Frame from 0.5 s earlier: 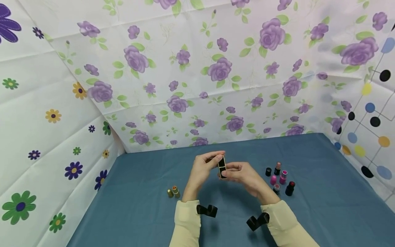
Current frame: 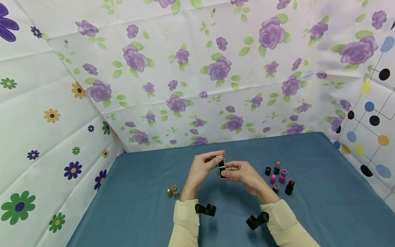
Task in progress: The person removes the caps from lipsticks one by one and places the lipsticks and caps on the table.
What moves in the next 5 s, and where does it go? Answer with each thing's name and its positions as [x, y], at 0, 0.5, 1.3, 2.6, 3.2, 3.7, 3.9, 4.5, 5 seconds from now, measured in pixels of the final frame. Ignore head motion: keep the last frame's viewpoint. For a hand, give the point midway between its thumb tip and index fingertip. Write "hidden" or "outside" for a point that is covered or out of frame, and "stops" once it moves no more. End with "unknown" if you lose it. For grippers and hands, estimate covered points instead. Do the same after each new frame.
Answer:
black and gold square lipstick cap: [221, 162] [220, 162] [222, 162] hidden [215, 156] [218, 160] [221, 164] [227, 171] [232, 179]
black and gold square lipstick: [222, 172] [222, 172] [224, 172] [222, 174] [231, 165] [236, 163] [237, 164] [240, 170] [243, 177]
right hand: [218, 167] [217, 167] [220, 168] [218, 172] [227, 164] [230, 162] [232, 163] [236, 170] [239, 177]

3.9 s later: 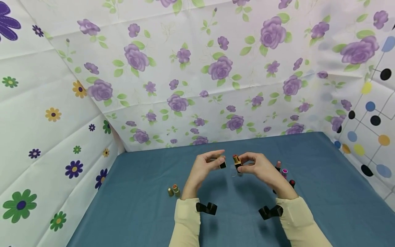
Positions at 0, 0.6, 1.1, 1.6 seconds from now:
black and gold square lipstick cap: [222, 163] [228, 170] [232, 179] [234, 181]
black and gold square lipstick: [238, 163] [241, 169] [244, 176] [244, 179]
left hand: [221, 154] [229, 163] [234, 174] [236, 178]
right hand: [232, 162] [237, 169] [240, 176] [242, 180]

